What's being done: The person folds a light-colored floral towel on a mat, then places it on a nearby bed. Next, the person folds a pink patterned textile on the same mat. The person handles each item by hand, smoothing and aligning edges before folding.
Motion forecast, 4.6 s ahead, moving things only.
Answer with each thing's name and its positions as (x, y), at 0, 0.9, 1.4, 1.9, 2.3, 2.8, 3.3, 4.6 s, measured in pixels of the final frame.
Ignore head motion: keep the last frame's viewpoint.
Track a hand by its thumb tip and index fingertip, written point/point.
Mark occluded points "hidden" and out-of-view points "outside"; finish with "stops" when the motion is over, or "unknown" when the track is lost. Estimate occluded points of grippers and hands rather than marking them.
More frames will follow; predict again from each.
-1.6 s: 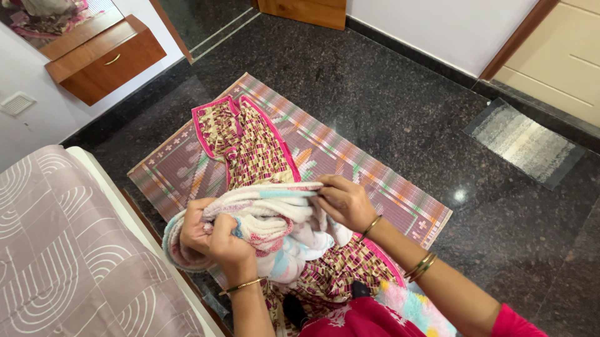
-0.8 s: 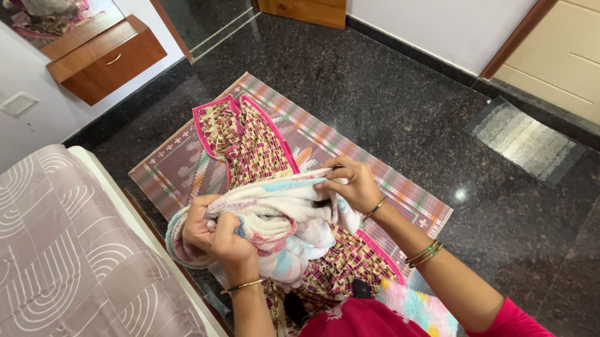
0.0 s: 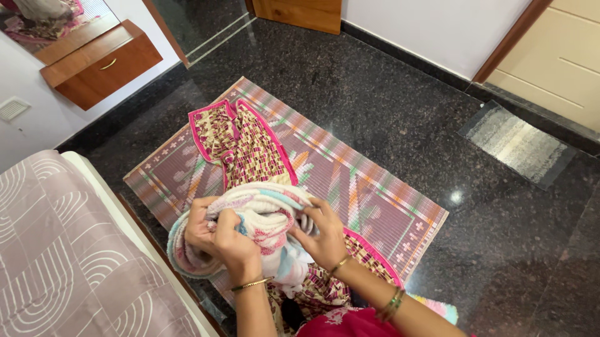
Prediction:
cream floral fleece blanket: (261, 229) (273, 231) (282, 217) (306, 223) (284, 222) stops
left hand: (229, 213)/(229, 206) (224, 227)/(225, 214) (223, 225)/(221, 179) (293, 215)/(295, 206) (240, 227)/(242, 215) (227, 239)/(229, 223) (232, 241)/(234, 228) (225, 243)/(228, 230)
right hand: (292, 228)/(303, 212) (330, 195)/(329, 183) (326, 189)/(325, 189) (318, 212)/(310, 195) (344, 207)/(343, 199) (350, 180)/(339, 180) (361, 175)/(357, 174) (364, 170)/(363, 170)

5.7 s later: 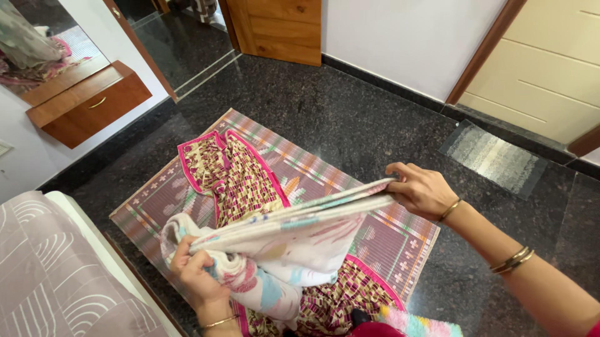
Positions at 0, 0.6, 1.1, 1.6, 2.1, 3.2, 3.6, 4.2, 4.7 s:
cream floral fleece blanket: (281, 248) (327, 197) (345, 218) (347, 256) (354, 251) (295, 164) (314, 181) (300, 204) (251, 237)
left hand: (206, 260)/(207, 248) (207, 152)/(208, 135) (321, 220)/(318, 219) (338, 225)/(332, 224) (323, 247)/(319, 247) (100, 202)/(78, 185) (167, 196)/(162, 179) (153, 257)/(157, 232) outside
right hand: (394, 192)/(391, 188) (467, 122)/(474, 123) (354, 229)/(359, 222) (347, 239)/(358, 230) (332, 271)/(326, 260) (410, 78)/(431, 70) (438, 147)/(456, 142) (413, 99)/(420, 85) (308, 91)/(310, 78)

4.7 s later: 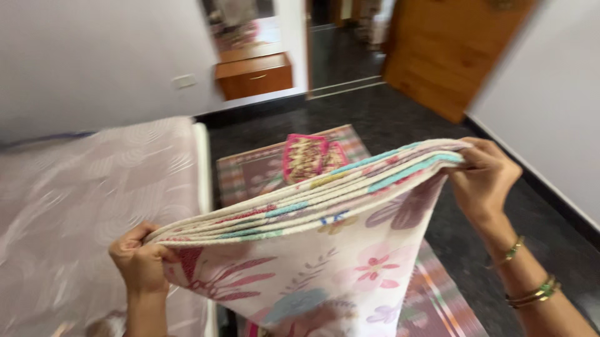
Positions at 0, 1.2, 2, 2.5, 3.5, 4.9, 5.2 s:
cream floral fleece blanket: (314, 248) (173, 175) (33, 152) (78, 214) (141, 222) (145, 216) (142, 217)
left hand: (166, 255)/(166, 238) (48, 314)/(30, 298) outside (47, 263)/(43, 272) (188, 248)/(182, 264) (166, 233)/(169, 237) (180, 247)/(183, 251)
right hand: (443, 155)/(453, 146) (228, 66)/(223, 59) outside (98, 150)/(87, 139) (198, 183)/(190, 175) (203, 188)/(198, 181) (195, 165)/(191, 163)

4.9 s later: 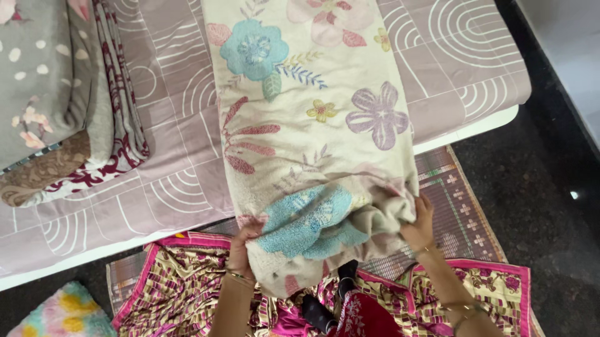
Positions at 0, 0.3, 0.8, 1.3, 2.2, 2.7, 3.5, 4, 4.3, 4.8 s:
cream floral fleece blanket: (314, 140) (309, 140) (322, 139) (313, 72) (305, 68) (312, 81) (305, 83) (302, 78) (300, 73) (297, 75)
left hand: (259, 222)/(262, 216) (246, 242)/(249, 238) (258, 248)/(260, 251) (226, 133)/(240, 130) (251, 140)/(245, 138) (251, 171)/(213, 156) (237, 141)/(243, 134) (251, 94)/(247, 63) (229, 93)/(227, 85) (261, 106)/(255, 101)
right hand: (383, 216)/(398, 200) (431, 200)/(435, 189) (459, 223)/(459, 208) (448, 88)/(449, 83) (396, 110)/(403, 117) (387, 147)/(401, 143) (414, 135)/(404, 120) (365, 80)/(362, 59) (389, 75)/(385, 65) (331, 81)/(332, 74)

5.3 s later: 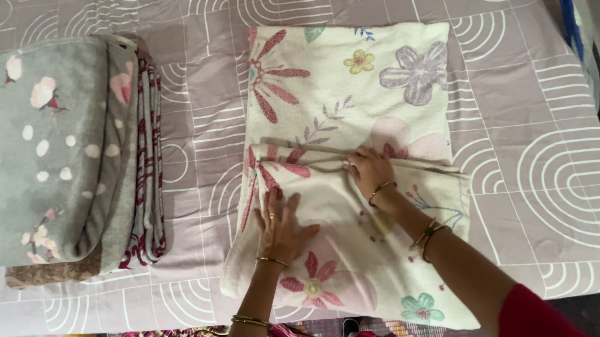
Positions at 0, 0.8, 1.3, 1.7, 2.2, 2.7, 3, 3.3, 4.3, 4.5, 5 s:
cream floral fleece blanket: (349, 173) (348, 179) (343, 181) (342, 175) (349, 229) (344, 206) (341, 153) (344, 163) (194, 109) (32, 49) (108, 157)
left hand: (314, 225)/(290, 197) (270, 189)/(267, 163) (321, 277)/(321, 222) (256, 250)/(230, 237) (254, 313)/(258, 297) (205, 210)/(228, 218) (257, 135)/(253, 139) (261, 159)/(235, 160) (115, 181)/(121, 172) outside (48, 236)/(69, 232)
right hand: (346, 168)/(348, 164) (319, 225)/(313, 205) (381, 248)/(370, 213) (452, 249)/(454, 226) (474, 304)/(461, 293) (510, 214)/(485, 206) (417, 144)/(430, 130) (412, 162)/(447, 141) (267, 94)/(267, 97) (222, 121)/(225, 121) (175, 205)/(171, 210)

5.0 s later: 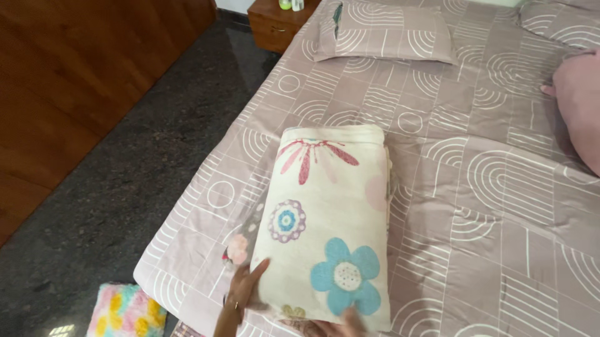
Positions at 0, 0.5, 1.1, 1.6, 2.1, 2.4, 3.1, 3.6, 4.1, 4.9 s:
cream floral fleece blanket: (326, 225) (325, 213) (308, 204) (308, 170) (308, 170) (308, 170) hidden hidden hidden hidden
left hand: (267, 265)/(262, 261) (257, 240)/(247, 227) (311, 304)/(313, 274) outside outside outside outside outside outside unknown
right hand: (359, 298)/(333, 289) (370, 290)/(362, 285) (320, 303)/(315, 274) outside outside outside outside/(220, 334) outside outside unknown

